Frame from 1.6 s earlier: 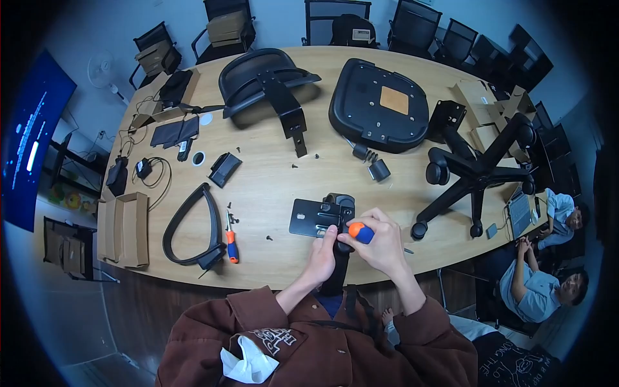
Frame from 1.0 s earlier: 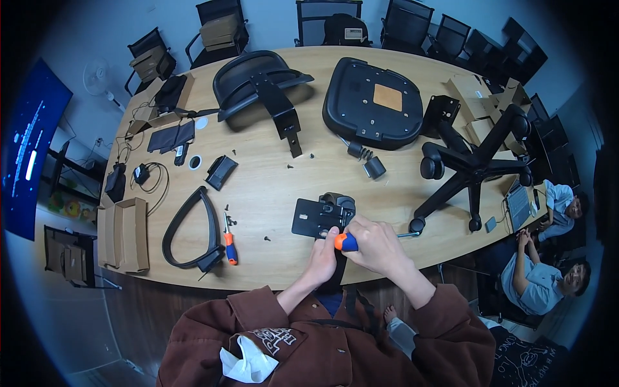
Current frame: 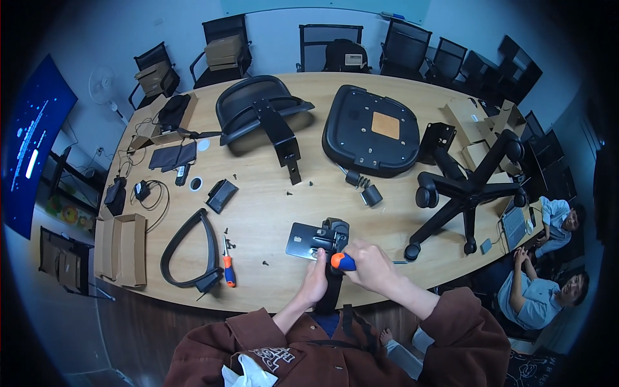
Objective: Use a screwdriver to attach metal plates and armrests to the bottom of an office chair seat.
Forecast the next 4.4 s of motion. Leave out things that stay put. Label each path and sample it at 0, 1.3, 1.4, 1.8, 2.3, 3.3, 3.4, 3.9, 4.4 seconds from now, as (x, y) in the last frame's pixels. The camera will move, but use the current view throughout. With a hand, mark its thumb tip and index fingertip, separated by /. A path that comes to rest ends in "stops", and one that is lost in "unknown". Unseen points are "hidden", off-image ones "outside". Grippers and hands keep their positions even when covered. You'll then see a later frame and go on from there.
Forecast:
orange and blue screwdriver: (347, 262) (346, 272) (347, 265) (344, 268) (337, 272) (338, 277) (341, 276) stops
left hand: (317, 246)/(342, 256) (328, 257)/(335, 263) (325, 255)/(336, 262) (322, 254)/(330, 262) (325, 256)/(329, 264) (319, 258)/(329, 266) (318, 257)/(329, 265) stops
right hand: (347, 266)/(348, 255) (346, 273)/(338, 259) (343, 268)/(341, 254) (344, 270)/(345, 258) (343, 271)/(340, 263) (350, 274)/(341, 267) (350, 270)/(339, 264) (346, 271)/(343, 265) (340, 276)/(334, 263)

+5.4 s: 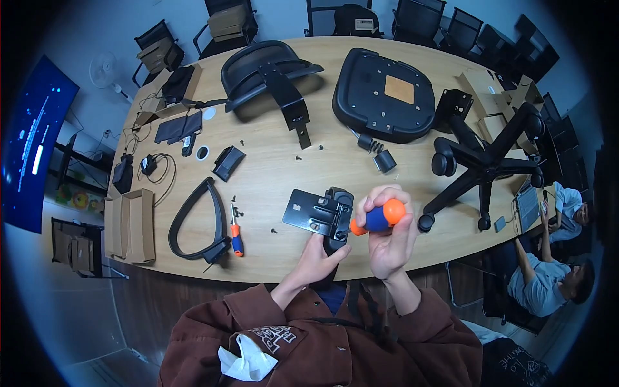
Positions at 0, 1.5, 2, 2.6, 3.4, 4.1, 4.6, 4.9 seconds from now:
orange and blue screwdriver: (375, 220) (367, 213) (369, 208) (373, 199) (374, 215) (397, 227) (366, 233) (360, 238)
black metal mounting plate: (309, 212) (307, 207) (309, 208) (312, 201) (316, 205) (327, 211) stops
left hand: (349, 248)/(338, 220) (321, 216)/(337, 216) (328, 215)/(340, 215) (333, 212)/(343, 216) (333, 215)/(345, 220) (344, 225)/(352, 234) (339, 222)/(350, 234) (343, 225)/(351, 232)
right hand: (415, 216)/(375, 203) (402, 210)/(369, 192) (359, 227)/(379, 188) (379, 218)/(377, 169) (398, 238)/(381, 187) (407, 179)/(390, 246) (345, 246)/(354, 226) (353, 242)/(358, 234)

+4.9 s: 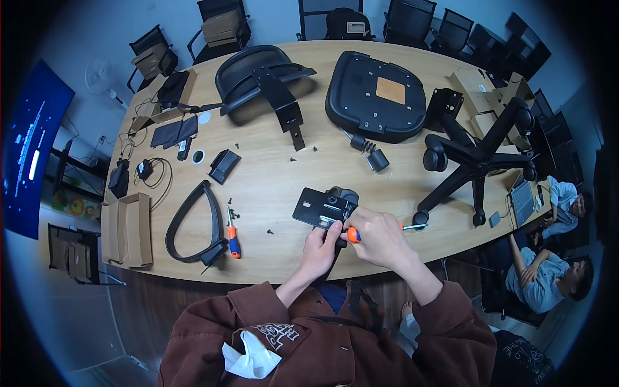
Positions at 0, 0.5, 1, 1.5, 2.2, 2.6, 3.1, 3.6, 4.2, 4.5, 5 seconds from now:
orange and blue screwdriver: (355, 234) (356, 244) (349, 245) (387, 211) (360, 210) (369, 198) (313, 185) (366, 195) (365, 232) (365, 239) (366, 247)
black metal mounting plate: (318, 209) (320, 210) (318, 211) (323, 217) (304, 215) (302, 215) (312, 217) (333, 185) (340, 205) (338, 213) (342, 219)
black loop armrest: (339, 243) (336, 241) (333, 199) (335, 201) (318, 244) (317, 244) (319, 250) (306, 231) (313, 239) stops
left hand: (338, 222)/(346, 229) (336, 226)/(340, 233) (335, 229)/(335, 230) (337, 238)/(334, 232) (314, 231)/(323, 238) (312, 230)/(321, 238) (320, 235)/(324, 240) (292, 218)/(308, 223) (302, 225)/(311, 218) stops
right hand: (349, 238)/(353, 230) (356, 243)/(353, 232) (342, 247)/(350, 236) (369, 212)/(371, 217) (353, 215)/(359, 215) (356, 197)/(363, 193) (304, 208)/(327, 198) (344, 173)/(355, 186) (363, 202)/(367, 216) (360, 210)/(365, 225) (361, 219)/(367, 232)

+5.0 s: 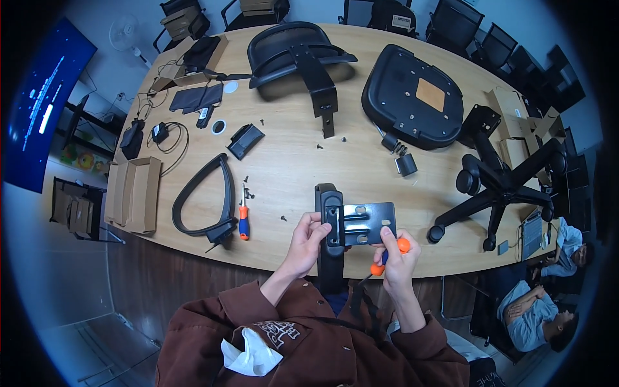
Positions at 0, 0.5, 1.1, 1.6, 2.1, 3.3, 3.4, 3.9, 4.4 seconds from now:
orange and blue screwdriver: (385, 258) (384, 262) (386, 267) (417, 227) (398, 226) (361, 235) (359, 236) (358, 235) (365, 235)
black metal mounting plate: (366, 224) (365, 228) (367, 233) (347, 224) (346, 229) (350, 233) stops
black loop armrest: (331, 244) (332, 246) (332, 247) (319, 243) (317, 244) (336, 227) stops
small black screw: (375, 213) (375, 213) (375, 213) (375, 213) hidden (345, 214) (344, 214) (347, 217) (349, 220)
left hand: (326, 222)/(329, 218) (329, 226)/(331, 219) (331, 230)/(332, 221) (314, 227)/(316, 220) (312, 233)/(313, 224) (340, 232)/(335, 222) (339, 232)/(334, 222) (343, 234)/(339, 224) (346, 235)/(341, 225)
right hand: (386, 229)/(388, 243) (384, 233)/(387, 249) (385, 237)/(388, 254) (404, 218)/(406, 215) (370, 217)/(369, 213) (348, 224)/(352, 221) (348, 225)/(352, 222) (355, 233)/(350, 221) (356, 229)/(361, 224)

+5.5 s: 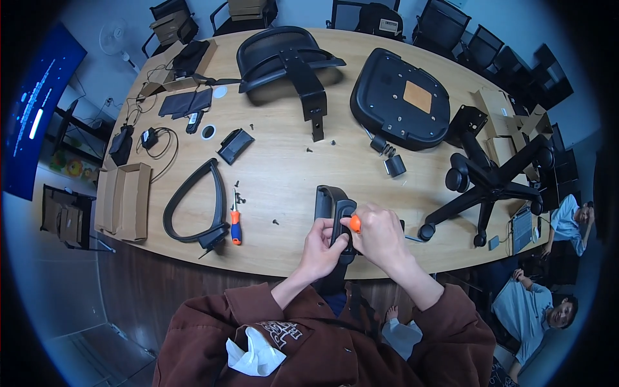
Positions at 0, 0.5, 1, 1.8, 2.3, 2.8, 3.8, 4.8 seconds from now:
orange and blue screwdriver: (356, 223) (359, 219) (358, 226) (448, 205) (423, 219) (406, 217) (390, 194) (405, 190)
black metal mounting plate: (348, 239) (348, 239) (350, 237) (370, 233) (371, 240) (367, 241) (365, 235) (378, 230)
black loop armrest: (337, 228) (336, 228) (334, 227) (333, 228) (340, 229) (339, 229) (341, 227) (349, 222)
small black screw: hidden hidden (344, 217) (342, 220) (346, 221) (363, 223) (362, 219) (374, 214)
left hand: (345, 236)/(339, 225) (344, 234)/(338, 224) (341, 230)/(336, 221) (339, 232)/(334, 224) (342, 235)/(337, 226) (342, 235)/(337, 225) (344, 231)/(339, 223) (353, 226)/(348, 220)
right hand: (348, 224)/(361, 223) (343, 216)/(359, 212) (349, 225)/(351, 216) (472, 179)/(449, 193) (472, 201)/(425, 215) (441, 200)/(402, 212) (373, 200)/(398, 167) (401, 190)/(407, 164)

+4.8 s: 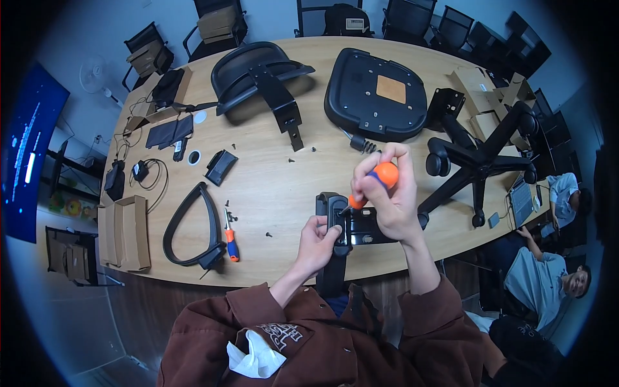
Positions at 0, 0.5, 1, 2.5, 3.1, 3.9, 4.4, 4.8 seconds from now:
orange and blue screwdriver: (371, 184) (381, 185) (402, 208) (405, 218) (406, 221) (405, 212) (402, 208) (411, 217)
black metal mounting plate: (366, 227) (367, 227) (384, 238) (392, 244) (390, 244) (388, 242) stops
black loop armrest: (335, 224) (335, 224) (348, 231) (355, 235) (355, 236) (354, 235) stops
small black screw: (341, 213) (342, 213) (349, 221) (353, 227) (354, 229) (351, 228) stops
left hand: (339, 227)/(334, 222) (339, 226)/(333, 222) (354, 234)/(347, 228) (363, 241)/(355, 234) (362, 242)/(354, 235) stops
right hand: (365, 185)/(370, 158) (363, 185)/(383, 156) (392, 210)/(413, 180) (424, 228)/(429, 193) (422, 225)/(435, 184) (430, 226)/(426, 185) (429, 219)/(422, 176) (397, 207)/(427, 184)

